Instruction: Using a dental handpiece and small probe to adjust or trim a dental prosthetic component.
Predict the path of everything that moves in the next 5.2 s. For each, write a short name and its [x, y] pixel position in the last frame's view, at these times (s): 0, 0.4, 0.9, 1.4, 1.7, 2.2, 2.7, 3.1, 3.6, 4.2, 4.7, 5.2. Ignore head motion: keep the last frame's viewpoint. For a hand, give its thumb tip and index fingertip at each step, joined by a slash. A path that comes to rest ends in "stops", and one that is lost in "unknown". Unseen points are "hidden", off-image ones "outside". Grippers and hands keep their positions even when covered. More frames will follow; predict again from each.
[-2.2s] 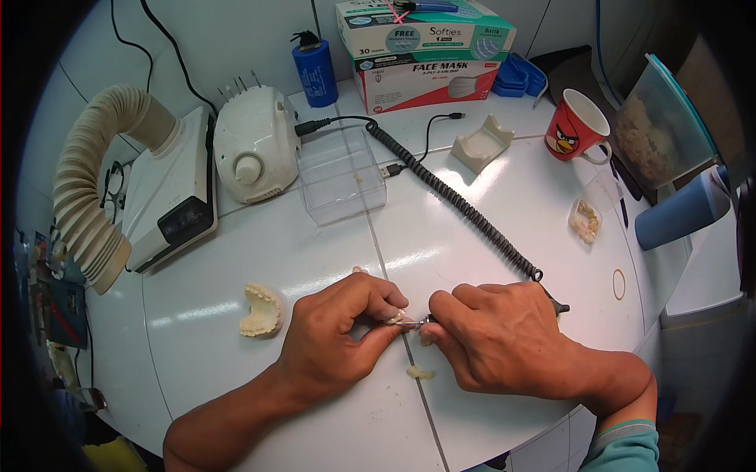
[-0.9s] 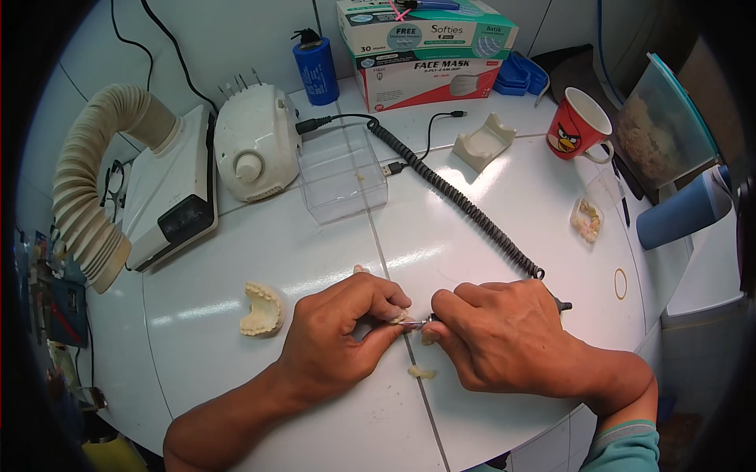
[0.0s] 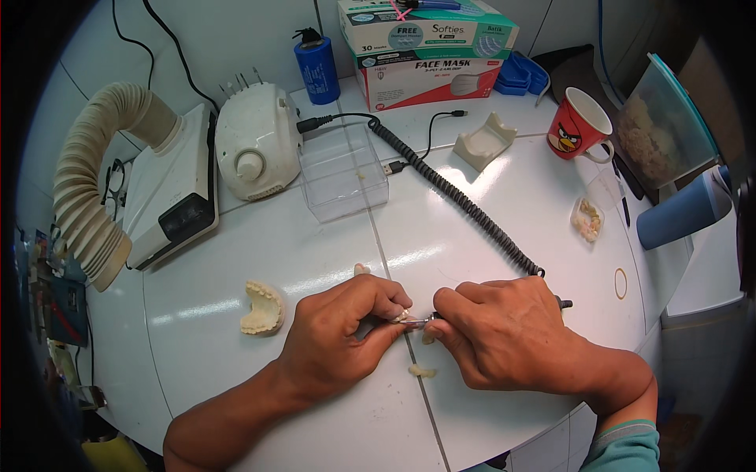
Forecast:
left hand: [407, 326]/[387, 316] [407, 326]/[387, 317] [407, 325]/[387, 316] [407, 326]/[387, 316] [408, 325]/[387, 317] [406, 325]/[386, 317] [405, 325]/[384, 317] [407, 324]/[386, 317] [409, 326]/[386, 318] [404, 325]/[385, 316] [407, 325]/[388, 310] [406, 317]/[392, 301]

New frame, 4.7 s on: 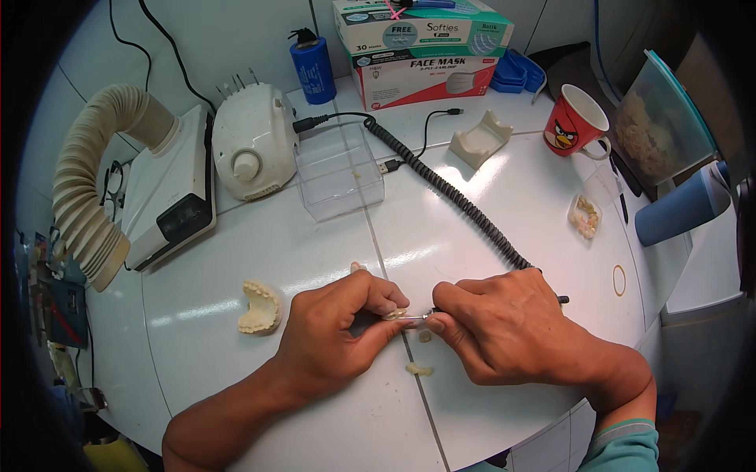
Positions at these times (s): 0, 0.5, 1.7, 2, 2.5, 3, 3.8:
small ivory dental bridge: [396, 313] [397, 305] [396, 303] [392, 303] [393, 297] [398, 302] [398, 308]
left hand: [404, 323]/[385, 309] [403, 315]/[389, 300] [400, 323]/[386, 303] [400, 319]/[398, 288] [401, 318]/[387, 293] [397, 324]/[377, 310] [406, 323]/[406, 290]
right hand: [431, 323]/[458, 319] [437, 314]/[459, 314] [440, 310]/[460, 312] [438, 309]/[462, 310] [442, 309]/[463, 313] [440, 310]/[462, 312] [435, 314]/[461, 311]

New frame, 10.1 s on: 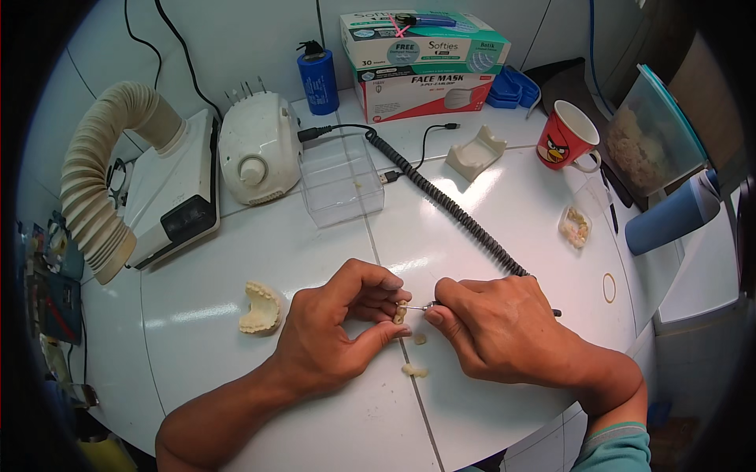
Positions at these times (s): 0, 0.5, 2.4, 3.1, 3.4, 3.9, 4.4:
black corded dental handpiece: [430, 306] [429, 307] [432, 302] [432, 300] [432, 302] [432, 303] [435, 287]
left hand: [405, 332]/[389, 285] [406, 334]/[390, 285] [405, 337]/[402, 298] [409, 335]/[398, 300] [408, 337]/[401, 300] [406, 336]/[402, 302] [390, 305]/[388, 281]
right hand: [431, 313]/[454, 313] [432, 314]/[455, 314] [432, 311]/[456, 310] [432, 309]/[457, 310] [433, 310]/[458, 311] [432, 310]/[455, 310] [436, 293]/[460, 297]

